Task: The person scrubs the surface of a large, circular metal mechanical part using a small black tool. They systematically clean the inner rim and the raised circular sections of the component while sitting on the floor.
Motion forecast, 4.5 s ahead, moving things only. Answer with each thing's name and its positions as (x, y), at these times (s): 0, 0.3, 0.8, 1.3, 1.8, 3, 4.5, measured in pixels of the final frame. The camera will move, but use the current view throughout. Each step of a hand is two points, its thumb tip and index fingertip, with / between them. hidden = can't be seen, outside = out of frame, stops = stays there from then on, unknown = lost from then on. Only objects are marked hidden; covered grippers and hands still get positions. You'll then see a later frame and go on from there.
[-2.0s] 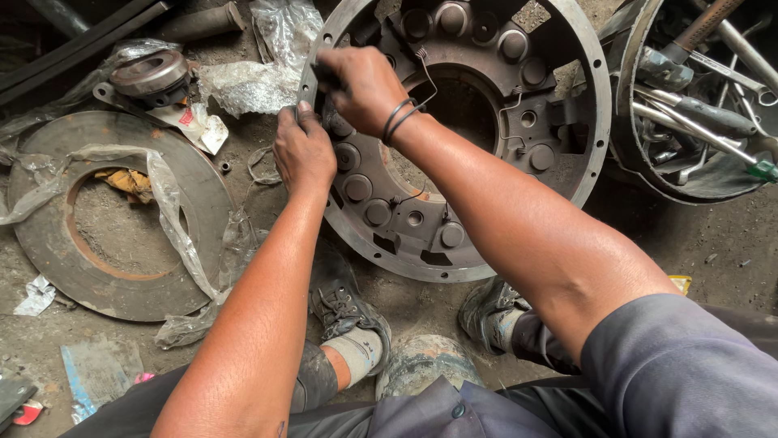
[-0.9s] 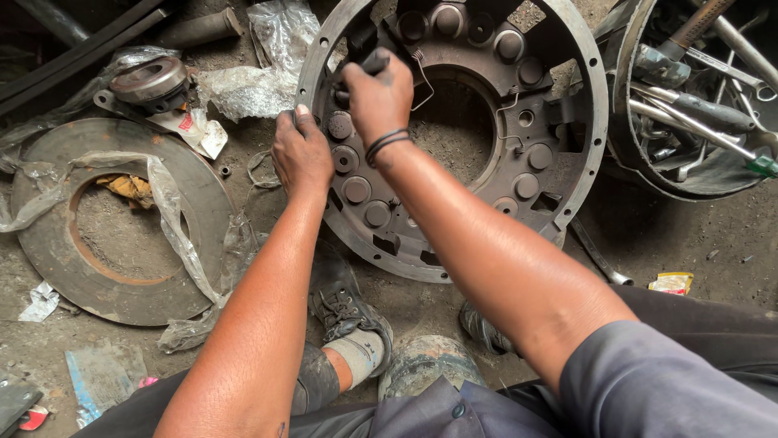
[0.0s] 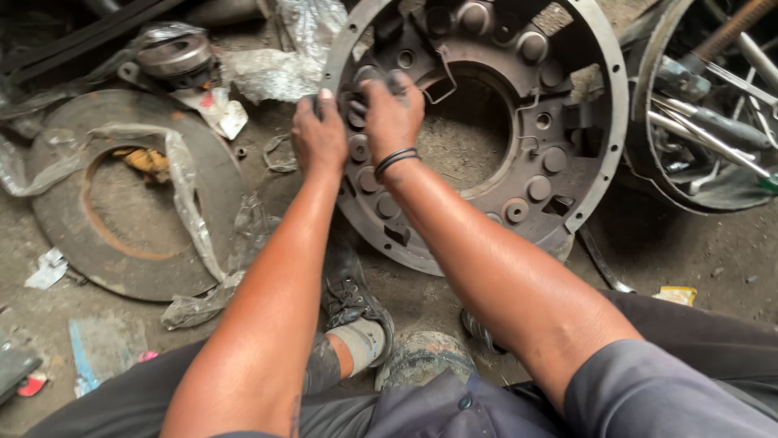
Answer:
small black scrubbing tool: (391, 80) (385, 74) (395, 71) (397, 72) (394, 77) (399, 68) (398, 60)
left hand: (323, 88)/(311, 96) (323, 88)/(311, 100) (324, 92)/(315, 105) (323, 92)/(315, 108) (326, 94)/(318, 111) (324, 97)/(322, 116) (325, 94)/(314, 106)
right hand: (370, 78)/(372, 79) (363, 73)/(364, 84) (369, 71)/(368, 78) (369, 72)/(369, 78) (369, 74)/(372, 87) (377, 65)/(383, 80) (378, 61)/(377, 73)

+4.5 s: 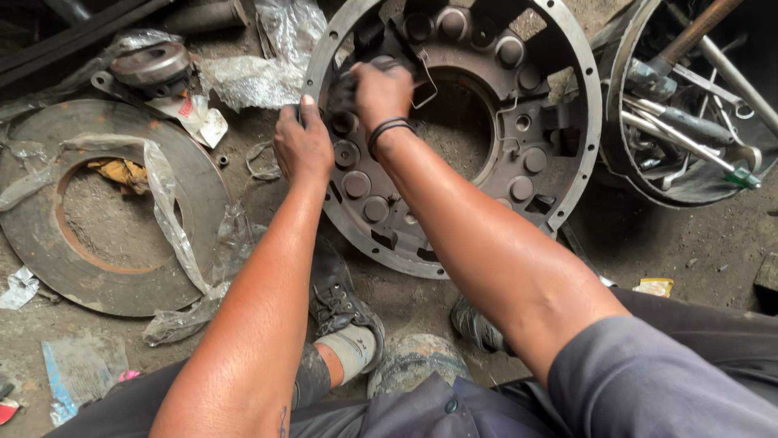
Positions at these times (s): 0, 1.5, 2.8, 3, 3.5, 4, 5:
small black scrubbing tool: (379, 64) (374, 88) (381, 43) (370, 15) (320, 55) (346, 39) (346, 33)
left hand: (307, 99)/(296, 111) (308, 99)/(302, 117) (306, 96)/(304, 117) (306, 98)/(310, 121) (305, 101)/(307, 123) (302, 97)/(300, 112) (303, 98)/(305, 118)
right hand: (359, 66)/(358, 77) (353, 76)/(351, 90) (362, 54)/(364, 59) (352, 28)/(360, 8) (322, 69)/(321, 58) (339, 47)/(337, 36) (336, 38)/(332, 27)

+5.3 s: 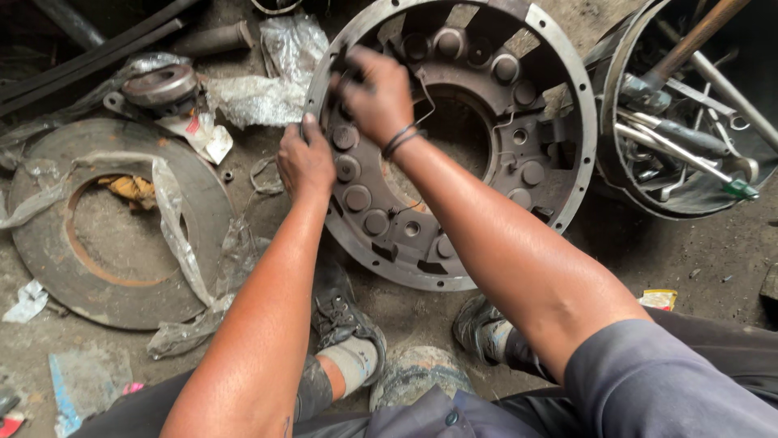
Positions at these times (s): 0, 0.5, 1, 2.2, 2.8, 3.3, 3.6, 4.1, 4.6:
small black scrubbing tool: (344, 66) (386, 60) (376, 82) (382, 88) (390, 89) (375, 89) (367, 89) (383, 77) (366, 82)
right hand: (332, 76)/(338, 65) (368, 71)/(375, 72) (355, 79)/(351, 94) (364, 79)/(364, 97) (370, 77)/(362, 94) (355, 77)/(361, 90) (349, 78)/(358, 86) (364, 71)/(369, 88) (351, 80)/(357, 90)

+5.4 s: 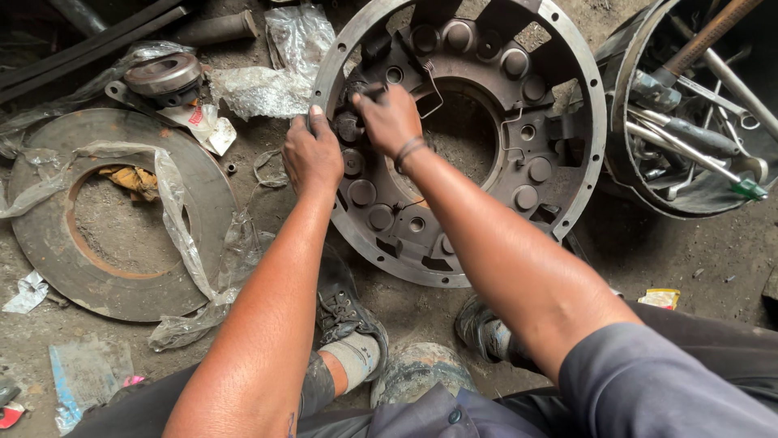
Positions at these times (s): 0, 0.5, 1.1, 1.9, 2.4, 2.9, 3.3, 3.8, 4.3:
small black scrubbing tool: (370, 90) (379, 81) (360, 96) (368, 81) (386, 78) (372, 94) (379, 96) (370, 97) (346, 135)
right hand: (353, 94)/(360, 104) (362, 78)/(366, 97) (357, 95)/(361, 109) (352, 80)/(362, 95) (363, 65)/(363, 88) (354, 82)/(353, 97) (360, 86)/(354, 99) (358, 99)/(360, 84) (377, 105)/(343, 118)

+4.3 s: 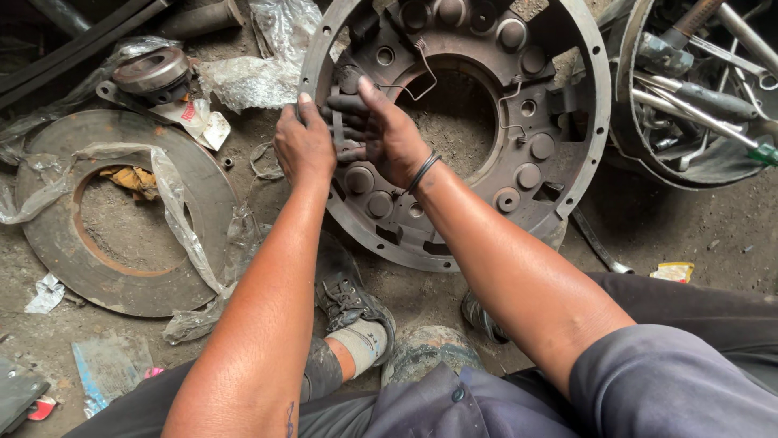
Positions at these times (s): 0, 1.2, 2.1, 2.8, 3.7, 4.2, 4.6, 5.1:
small black scrubbing tool: (337, 124) (334, 102) (330, 100) (340, 85) (344, 105) (350, 90) (347, 76) (337, 111)
right hand: (366, 90)/(333, 106) (340, 115)/(341, 89) (331, 102)/(332, 82) (336, 86)/(336, 69) (336, 105)/(345, 111) (345, 96)/(351, 104) (350, 95)/(362, 95) (334, 117)/(341, 119)

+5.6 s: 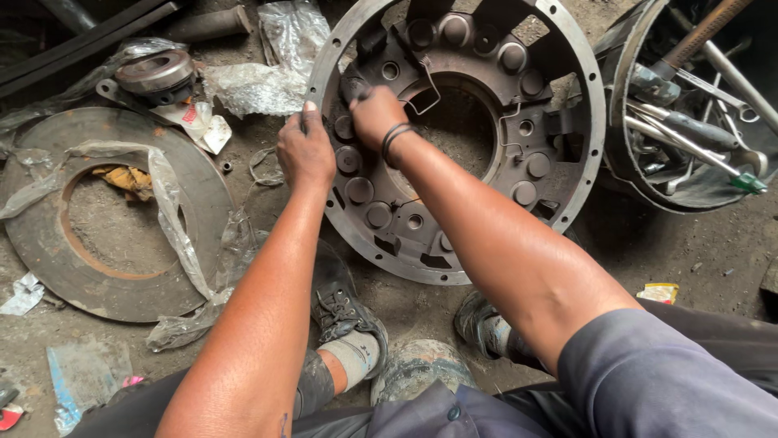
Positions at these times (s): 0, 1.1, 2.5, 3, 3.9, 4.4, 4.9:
small black scrubbing tool: (357, 94) (340, 104) (346, 99) (332, 121) (349, 90) (355, 86) (348, 96)
right hand: (350, 101)/(354, 106) (338, 108)/(341, 121) (339, 97)/(342, 104) (333, 135)/(343, 135) (347, 88)/(356, 100) (354, 92)/(364, 96) (349, 109)/(357, 113)

